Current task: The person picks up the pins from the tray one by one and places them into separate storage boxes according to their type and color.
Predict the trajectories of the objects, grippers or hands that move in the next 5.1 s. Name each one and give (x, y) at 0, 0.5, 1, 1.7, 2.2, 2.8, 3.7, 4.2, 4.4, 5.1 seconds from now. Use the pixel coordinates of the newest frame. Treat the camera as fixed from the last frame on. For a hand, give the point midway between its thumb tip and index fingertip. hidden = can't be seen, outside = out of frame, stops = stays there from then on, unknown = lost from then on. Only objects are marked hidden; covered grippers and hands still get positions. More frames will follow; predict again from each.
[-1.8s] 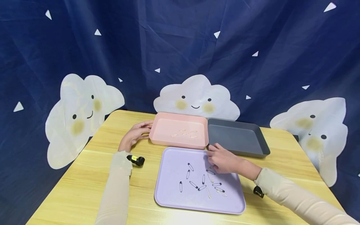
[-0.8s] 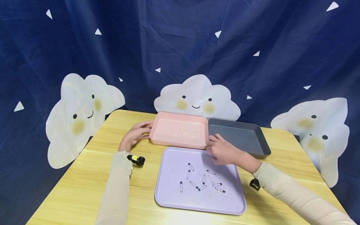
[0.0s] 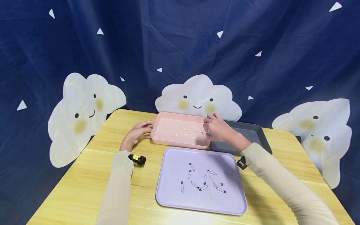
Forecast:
yellow safety pin: (203, 133) (201, 125) (200, 124) (199, 126) stops
right hand: (208, 134) (204, 126) (202, 125) (202, 126) (203, 127) (205, 128) (209, 133) (210, 145) (211, 153) (212, 180)

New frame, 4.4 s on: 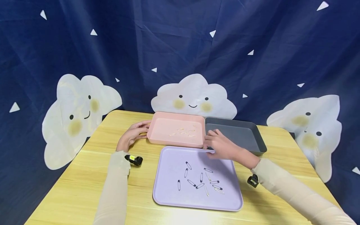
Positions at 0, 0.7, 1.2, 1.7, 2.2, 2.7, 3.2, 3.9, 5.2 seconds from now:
yellow safety pin: (208, 178) (208, 178) (208, 178) (210, 178) (211, 178) (212, 177) (212, 176) (211, 177) (209, 150)
right hand: (206, 151) (208, 178) (209, 177) (210, 176) (211, 177) (212, 177) (212, 176) (212, 177) (208, 151)

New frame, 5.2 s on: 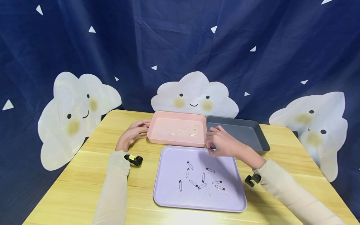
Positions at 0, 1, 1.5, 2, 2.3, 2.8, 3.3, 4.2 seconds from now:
yellow safety pin: (211, 149) (200, 128) (198, 119) (195, 118) (194, 118) (193, 121) (192, 123) hidden
right hand: (210, 151) (201, 129) (198, 120) (195, 118) (194, 119) (193, 122) stops

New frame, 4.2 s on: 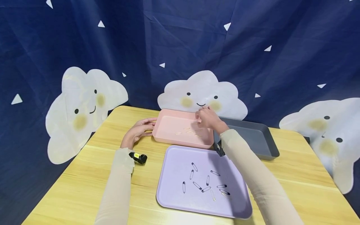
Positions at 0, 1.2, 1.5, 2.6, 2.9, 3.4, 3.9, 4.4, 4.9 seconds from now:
yellow safety pin: (227, 197) (227, 197) (227, 197) (227, 197) (228, 195) (227, 190) stops
right hand: (198, 122) (207, 134) (211, 146) (229, 198) (229, 198) (227, 192) stops

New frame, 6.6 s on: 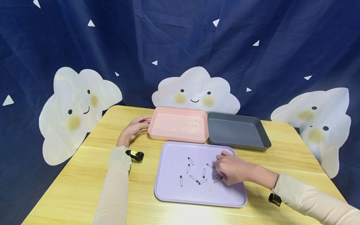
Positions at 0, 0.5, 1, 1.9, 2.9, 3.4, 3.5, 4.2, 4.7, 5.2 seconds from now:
yellow safety pin: hidden hidden hidden hidden hidden (213, 136) (210, 131) (185, 118) (175, 117) (172, 118)
black safety pin: (218, 180) (222, 177) (224, 173) (226, 166) (222, 165) stops
right hand: (225, 179) (225, 173) (228, 168) (230, 157) (224, 150) (214, 134) (211, 131) (188, 119) (177, 119) (174, 120)

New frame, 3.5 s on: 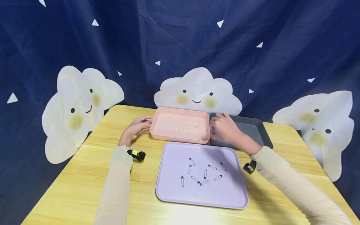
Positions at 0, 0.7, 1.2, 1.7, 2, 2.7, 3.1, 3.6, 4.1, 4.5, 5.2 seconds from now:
yellow safety pin: (213, 132) (188, 118) (177, 118) stops
right hand: (213, 132) (190, 120) (179, 119) (176, 120) (175, 120) (175, 119) (180, 119) (193, 133) (205, 163) (210, 182) (213, 187)

